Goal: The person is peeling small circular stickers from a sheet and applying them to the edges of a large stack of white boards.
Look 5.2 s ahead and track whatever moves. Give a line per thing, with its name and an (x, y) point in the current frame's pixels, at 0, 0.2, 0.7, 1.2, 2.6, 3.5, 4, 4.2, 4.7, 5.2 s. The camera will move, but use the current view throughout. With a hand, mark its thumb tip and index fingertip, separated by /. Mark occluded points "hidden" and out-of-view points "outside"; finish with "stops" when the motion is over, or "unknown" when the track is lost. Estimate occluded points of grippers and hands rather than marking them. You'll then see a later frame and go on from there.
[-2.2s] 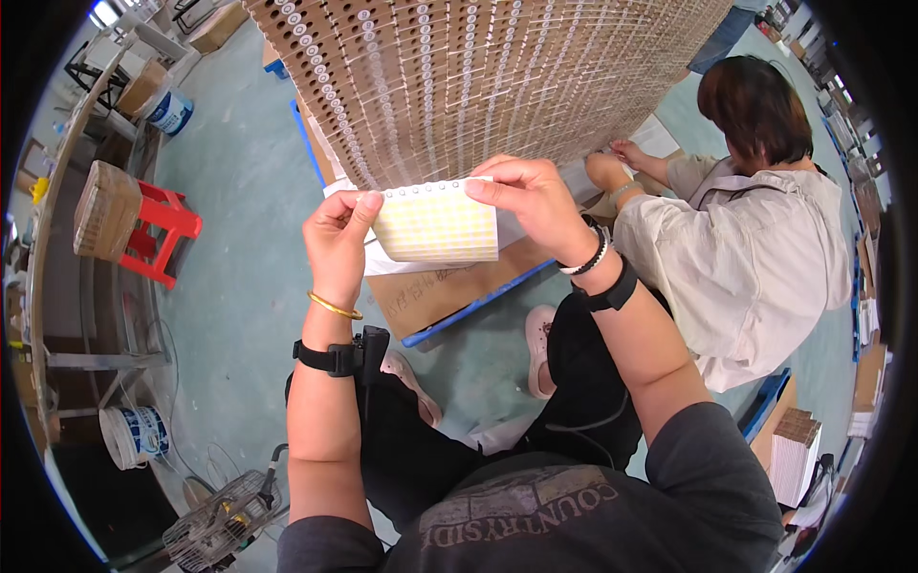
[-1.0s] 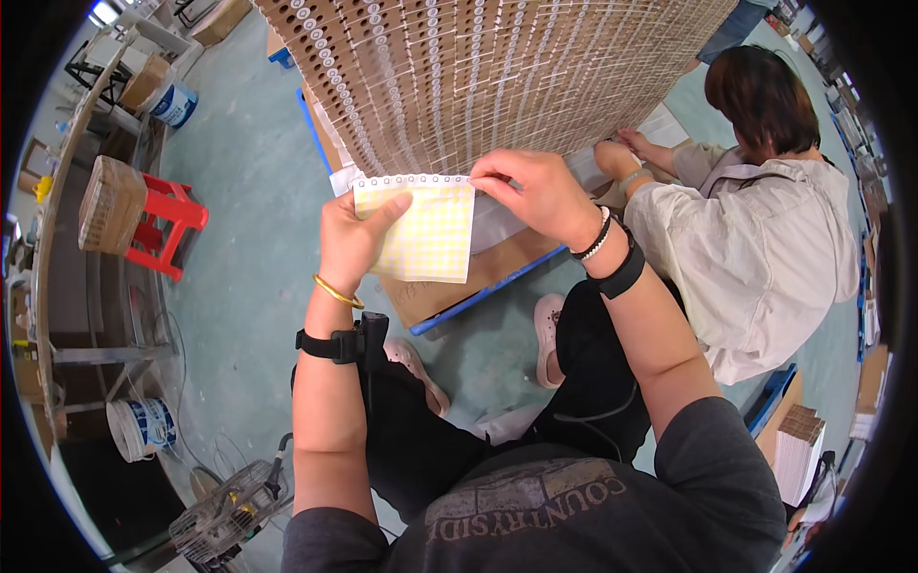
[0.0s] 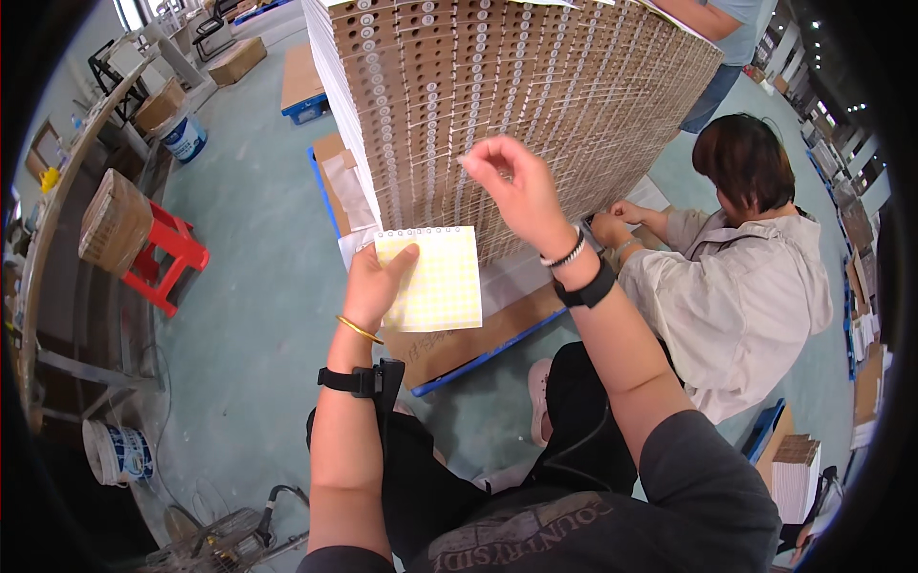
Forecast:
yellow sticker sheet: (430, 278) (428, 272) (424, 273) (424, 264) (434, 269) (453, 287) (472, 317) (457, 310) (433, 290) (417, 293)
small round white sticker: (463, 160) (437, 110) (434, 118) (430, 122) hidden hidden hidden hidden hidden hidden
left hand: (414, 247)/(417, 244) (410, 242)/(413, 238) (408, 246)/(410, 242) (408, 235)/(408, 232) (422, 238)/(421, 234) (443, 260)/(443, 254) (472, 291)/(468, 284) (457, 280)/(454, 276) (429, 260)/(424, 254) (413, 261)/(412, 258)
right hand: (466, 166)/(470, 163) (444, 114)/(453, 106) (444, 121)/(449, 113) (436, 131)/(468, 138) (583, 117)/(596, 94) (508, 264)/(500, 260) (514, 303)/(508, 293) (501, 291)/(496, 282) (484, 265)/(482, 255) (465, 261)/(469, 254)

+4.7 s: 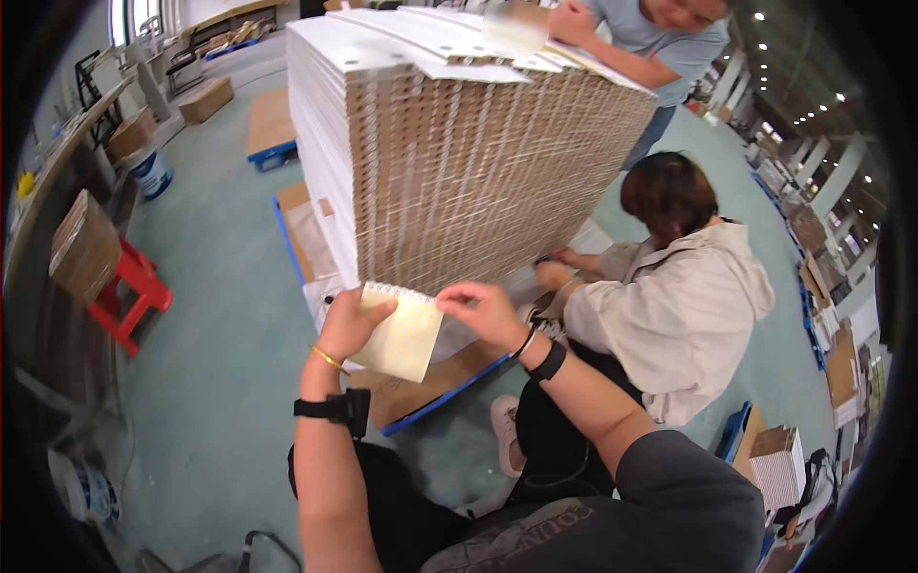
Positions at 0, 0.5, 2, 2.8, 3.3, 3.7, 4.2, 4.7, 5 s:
yellow sticker sheet: (396, 331) (383, 334) (385, 324) (376, 298) (381, 305) (379, 309) (371, 317) stops
small round white sticker: (433, 301) (418, 299) (400, 167) hidden hidden hidden hidden hidden hidden
small round white sticker: hidden hidden hidden (392, 253) (402, 272) (405, 283) (396, 286) (392, 285) (392, 252)
left hand: (391, 304)/(386, 300) (377, 305)/(375, 303) (373, 295)/(373, 294) (361, 277)/(359, 272) (366, 284)/(364, 281) (371, 287)/(364, 287) (365, 289)/(361, 288) stops
right hand: (440, 306)/(438, 297) (424, 303)/(426, 297) (403, 168)/(413, 168) (403, 254)/(396, 247) (409, 274)/(406, 269) (412, 286)/(411, 281) (402, 290)/(403, 283) (401, 288)/(403, 280) (397, 256)/(400, 250)

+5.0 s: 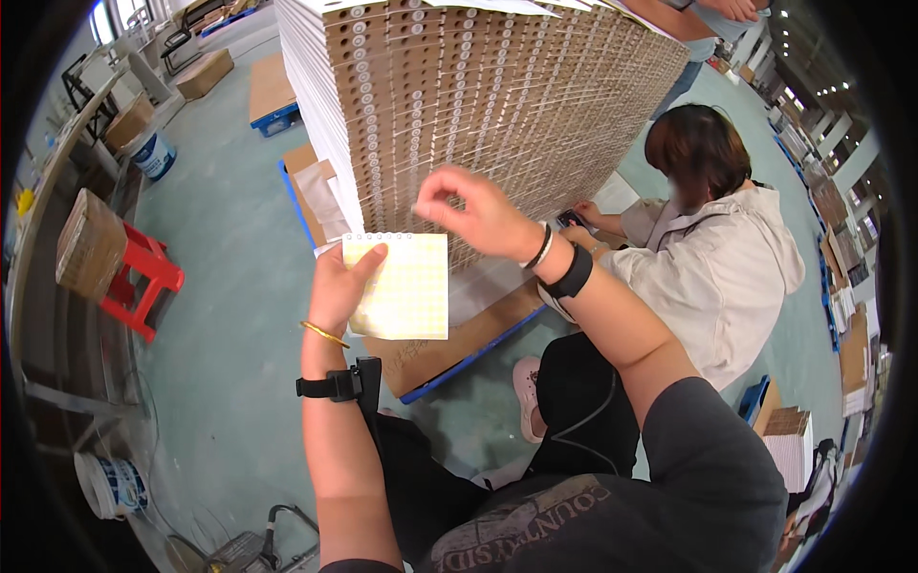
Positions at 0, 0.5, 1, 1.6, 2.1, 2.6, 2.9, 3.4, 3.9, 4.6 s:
yellow sticker sheet: (399, 285) (406, 284) (407, 281) (397, 283) (436, 287) (429, 304) (427, 302) (430, 292) (416, 285) (420, 286)
small round white sticker: (415, 209) (424, 109) (421, 106) hidden hidden hidden hidden hidden hidden hidden
small round white sticker: hidden hidden hidden hidden hidden (448, 274) (443, 269) (433, 239) (419, 201) (423, 99)
left hand: (382, 248)/(383, 247) (392, 248)/(390, 247) (394, 247)/(390, 247) (381, 250)/(378, 246) (429, 261)/(424, 260) (426, 269)/(419, 273) (426, 267)/(420, 272) (424, 260)/(416, 261) (400, 244)/(400, 249) (406, 248)/(405, 250)
right hand: (420, 214)/(425, 207) (429, 112)/(433, 107) (426, 108)/(431, 107) (474, 137)/(479, 162) (471, 257)/(462, 246) (456, 281)/(451, 273) (450, 278)/(447, 267) (455, 265)/(456, 259) (427, 205)/(434, 198) (433, 103)/(438, 100)

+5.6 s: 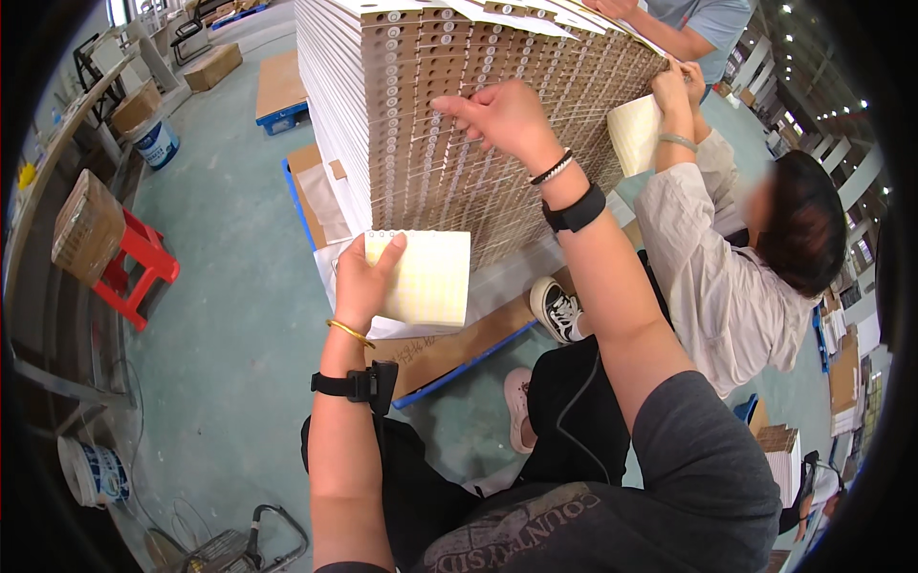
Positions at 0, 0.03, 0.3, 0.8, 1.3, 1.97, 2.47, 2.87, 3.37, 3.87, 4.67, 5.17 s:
yellow sticker sheet: (419, 276) (417, 274) (413, 253) (402, 261) (407, 263) hidden hidden (411, 256) (410, 264) (417, 266) (413, 265) (401, 264)
small round white sticker: hidden hidden (427, 210) (417, 214) (418, 167) (442, 93) (438, 92) hidden hidden hidden hidden hidden
small round white sticker: hidden hidden hidden hidden hidden hidden hidden (403, 215) (405, 218) (406, 219) (444, 82) hidden
left hand: (401, 239)/(398, 244) (398, 237)/(396, 242) (387, 220)/(387, 223) (377, 220)/(380, 222) (374, 220)/(380, 223) unknown
right hand: (439, 108)/(465, 122) (438, 107)/(463, 123) (435, 147)/(444, 153) (430, 216)/(427, 207) (425, 172)/(431, 165) (446, 93)/(453, 92) (439, 93)/(464, 112) (420, 184)/(425, 183) (416, 219)/(419, 213) (413, 218)/(422, 209) (447, 83)/(453, 83) (414, 88)/(442, 110)

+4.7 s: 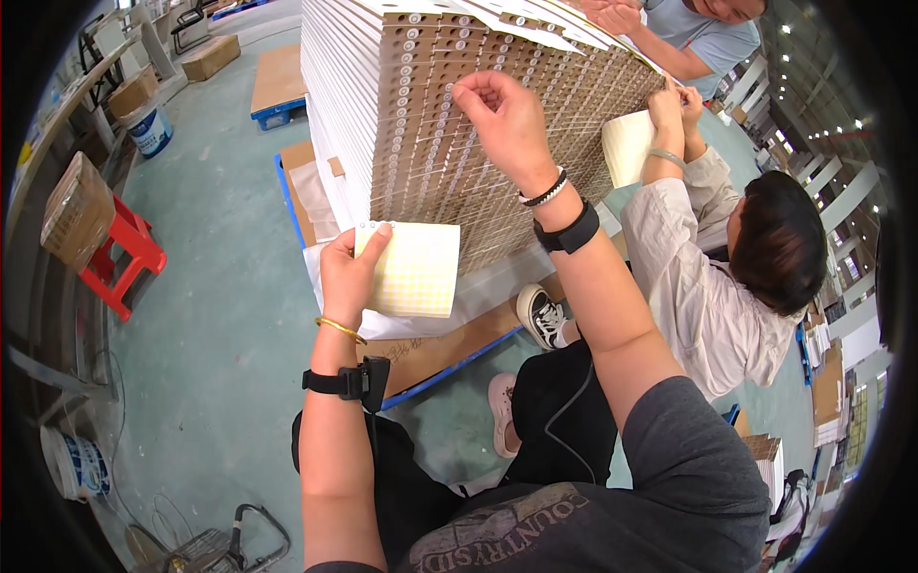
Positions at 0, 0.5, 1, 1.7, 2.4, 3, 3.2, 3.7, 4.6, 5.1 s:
yellow sticker sheet: (407, 268) (396, 267) (419, 267) (416, 291) (440, 303) (419, 288) (420, 265) (418, 139) (405, 116) (403, 118)
small round white sticker: hidden hidden hidden hidden hidden hidden (485, 182) (463, 101) (475, 47) (460, 37)
left hand: (387, 230)/(387, 233) (368, 231)/(369, 237) (387, 233)/(390, 237) (401, 243)/(401, 253) (430, 255)/(430, 266) (391, 241)/(396, 244) (397, 228)/(383, 236) (420, 93)/(399, 83) (432, 69)/(422, 59) (437, 62)/(422, 53)
right hand: (454, 92)/(459, 91) (422, 94)/(446, 117) (439, 148)/(444, 161) (426, 252)/(428, 246) (454, 266)/(458, 262) (455, 223)/(459, 224) (490, 182)/(488, 185) (470, 102)/(471, 105) (482, 44)/(473, 48) (468, 34)/(466, 39)

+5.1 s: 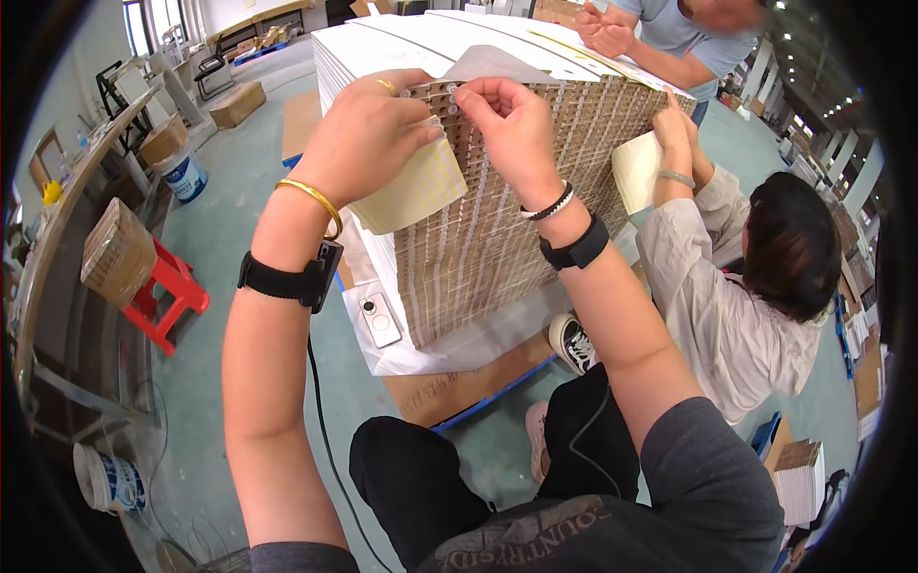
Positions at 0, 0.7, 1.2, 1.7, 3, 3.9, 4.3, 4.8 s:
yellow sticker sheet: (409, 183) (411, 187) (415, 185) (406, 198) (402, 198) (404, 199) stops
small round white sticker: hidden hidden hidden (436, 135) (455, 96) hidden hidden hidden
small round white sticker: hidden hidden hidden hidden hidden (429, 128) (427, 125) (453, 108)
left hand: (431, 128)/(418, 120) (436, 136)/(419, 128) (434, 131)/(415, 123) (426, 127)/(412, 127) (431, 124)/(413, 122) (423, 111)/(417, 116) stops
right hand: (459, 93)/(459, 96) (463, 94)/(469, 100) (455, 120)/(458, 123) (445, 140)/(446, 135) (468, 99)/(473, 104) (434, 133)/(437, 125) (433, 130)/(439, 124) (460, 112)/(465, 111)

